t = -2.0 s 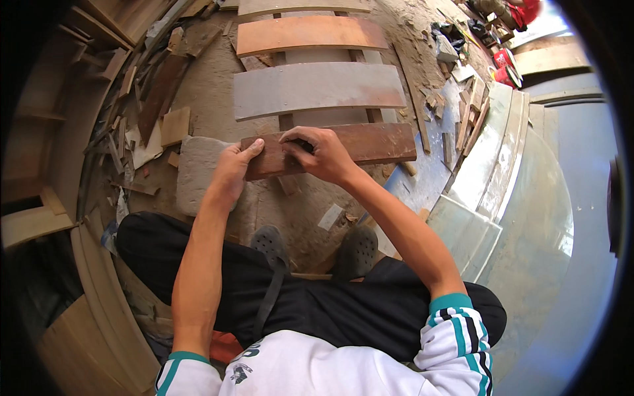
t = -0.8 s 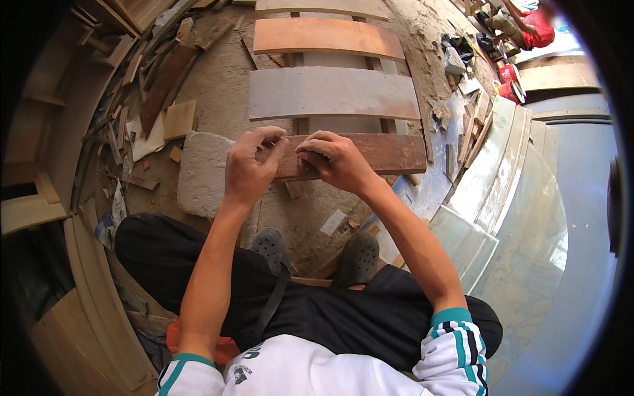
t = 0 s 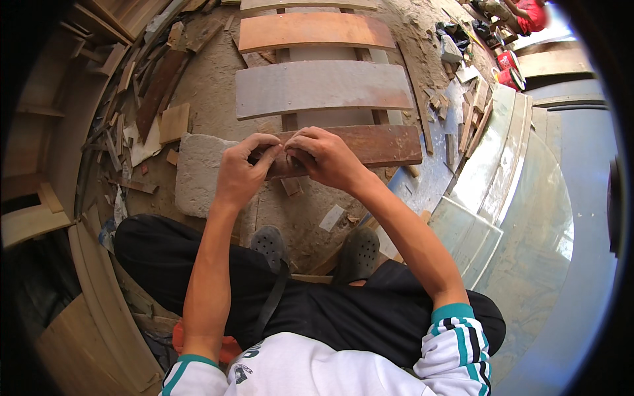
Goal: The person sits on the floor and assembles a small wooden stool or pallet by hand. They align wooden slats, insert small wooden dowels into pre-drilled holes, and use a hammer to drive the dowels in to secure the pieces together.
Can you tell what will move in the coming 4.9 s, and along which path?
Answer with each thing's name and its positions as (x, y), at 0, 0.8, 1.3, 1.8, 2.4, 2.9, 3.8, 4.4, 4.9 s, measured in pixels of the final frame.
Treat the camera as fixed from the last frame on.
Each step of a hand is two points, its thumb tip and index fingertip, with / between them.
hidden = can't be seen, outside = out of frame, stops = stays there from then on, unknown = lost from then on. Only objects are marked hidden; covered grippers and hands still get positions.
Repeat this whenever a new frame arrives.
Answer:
claw hammer with wooden handle: (410, 169) (410, 169) (410, 169) (410, 169) (410, 169) (410, 169) (410, 169) (410, 169) (397, 166)
right hand: (296, 154)/(289, 148) (298, 159)/(288, 148) (296, 157)/(287, 146) (296, 158)/(288, 147) (296, 157)/(293, 146) (298, 156)/(287, 138) (363, 176)/(366, 182) (417, 182)/(413, 184) (395, 161)/(400, 152)

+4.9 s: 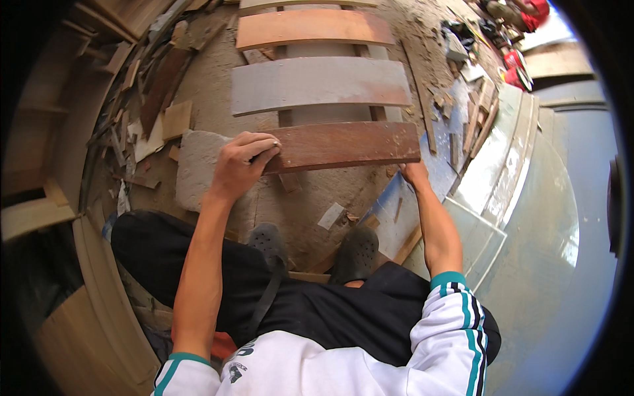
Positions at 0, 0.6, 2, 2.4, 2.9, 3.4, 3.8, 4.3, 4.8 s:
claw hammer with wooden handle: (402, 166) (476, 132) (299, 176) (283, 175) (269, 180) (274, 177) (276, 179) (277, 180) (314, 169)
small nail: (277, 145) (288, 148) (291, 146) (292, 148) (289, 144) stops
right hand: (401, 162)/(407, 152) (477, 153)/(487, 157) (315, 187)/(325, 190) (303, 189)/(313, 190) (300, 191)/(311, 188) (296, 190)/(310, 185) (292, 189)/(304, 188) (296, 189)/(309, 187) (319, 181)/(331, 183)

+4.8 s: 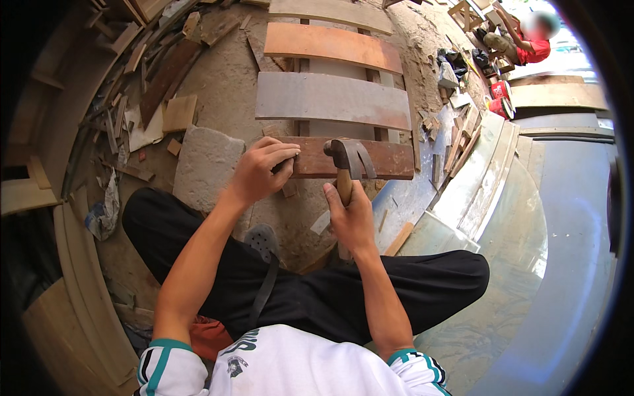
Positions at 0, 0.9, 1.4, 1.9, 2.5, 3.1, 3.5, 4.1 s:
claw hammer with wooden handle: (344, 179) (336, 176) (336, 176) (335, 180) (332, 180) (328, 180) (335, 176) (336, 184)
left hand: (290, 161)/(298, 150) (296, 157)/(299, 150) (277, 140)/(266, 142) (286, 147)/(283, 147) (278, 148)/(282, 146) stops
right hand: (327, 189)/(336, 191) (321, 180)/(329, 181) (319, 184)/(327, 190) (319, 187)/(327, 190) (318, 187)/(325, 184) (314, 184)/(322, 184) (319, 184)/(325, 187) (314, 196)/(322, 193)

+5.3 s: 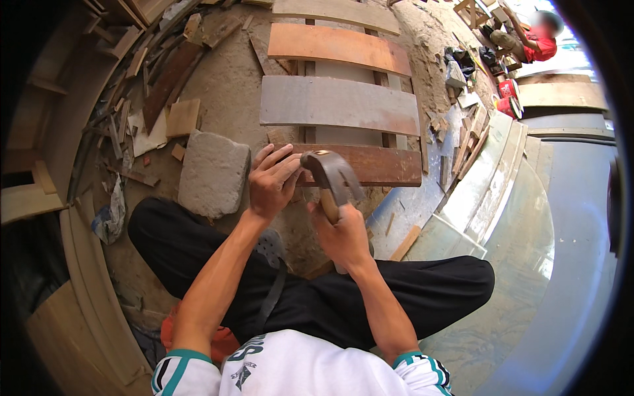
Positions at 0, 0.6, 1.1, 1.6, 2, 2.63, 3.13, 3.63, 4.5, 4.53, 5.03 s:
claw hammer with wooden handle: (328, 195) (340, 197) (330, 193) (344, 193) (345, 194) (330, 195) (334, 192) (347, 196) (319, 194) (320, 192) (344, 190)
left hand: (300, 165)/(301, 160) (303, 168)/(303, 162) (304, 169)/(306, 161) (313, 184)/(307, 162) (308, 176)/(296, 152) (281, 142)/(282, 153) stops
right hand: (314, 205)/(320, 199) (317, 205)/(326, 197) (315, 203)/(324, 196) (323, 200)/(333, 193) (325, 204)/(334, 203) (314, 208)/(322, 204) (317, 207)/(322, 203) (321, 206)/(331, 192) (310, 204)/(322, 202) (310, 204)/(321, 202) (318, 200)/(329, 199)

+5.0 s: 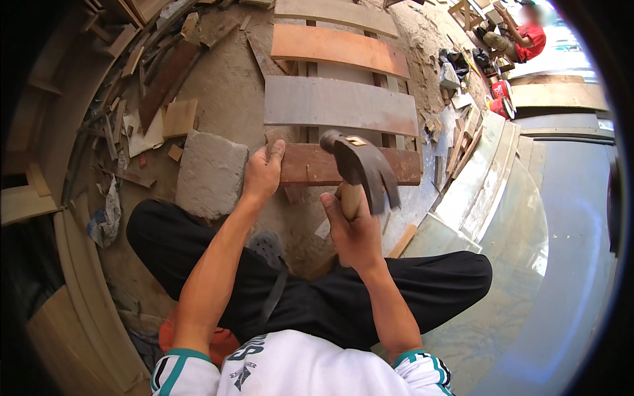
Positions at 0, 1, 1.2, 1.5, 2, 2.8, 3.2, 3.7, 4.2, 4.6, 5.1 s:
slatted wooden stool: (341, 104) (341, 104) (341, 104) (341, 104) (341, 104) (341, 104) (341, 104) (346, 105) (343, 105) (353, 105) (385, 74)
claw hammer with wooden handle: (353, 190) (344, 181) (331, 196) (331, 198) (342, 188) (353, 227) (359, 220) (358, 227) stops
left hand: (282, 142)/(284, 154) (279, 140)/(282, 153) (282, 141)/(286, 155) (280, 138)/(284, 153) (278, 140)/(283, 153) (273, 135)/(276, 147) (274, 133)/(271, 141) (274, 132)/(267, 140) (271, 133)/(267, 142) (276, 131)/(277, 135) (325, 50)/(327, 56)
right hand: (323, 200)/(333, 200) (322, 193)/(332, 187) (318, 196)/(328, 198) (316, 195)/(327, 189) (320, 197)/(329, 191) (347, 238)/(357, 233) (354, 215)/(357, 209) (289, 177)/(297, 165) (280, 171)/(291, 162) (287, 169)/(303, 154) (324, 112)/(333, 101)

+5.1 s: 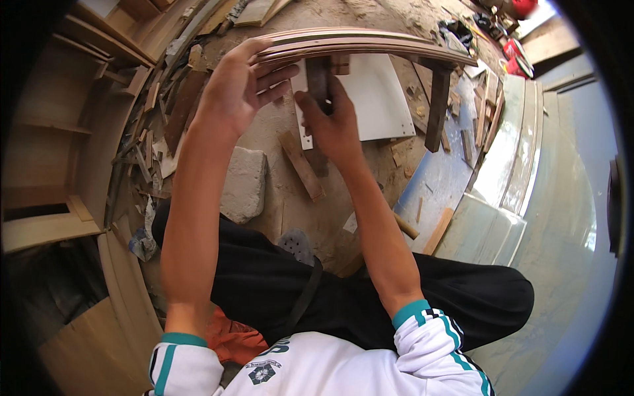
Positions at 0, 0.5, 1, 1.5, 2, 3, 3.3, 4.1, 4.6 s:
slatted wooden stool: (352, 48) (355, 41) (349, 41) (348, 41) (351, 41) (321, 51) (313, 62) (339, 98) (341, 105)
left hand: (267, 42)/(280, 48) (279, 29)/(287, 38) (283, 35)/(295, 41) (274, 48)/(282, 54) (248, 55)/(262, 60) (223, 77)/(230, 84) (230, 113)/(245, 105) (284, 152)/(285, 153) (302, 159)/(286, 159)
right hand: (296, 97)/(308, 87) (308, 83)/(343, 64) (315, 89)/(351, 65) (303, 104)/(341, 72) (411, 78)/(426, 76) (421, 50)/(409, 51) (428, 86)/(408, 79) (439, 154)/(426, 133) (434, 150)/(426, 143)

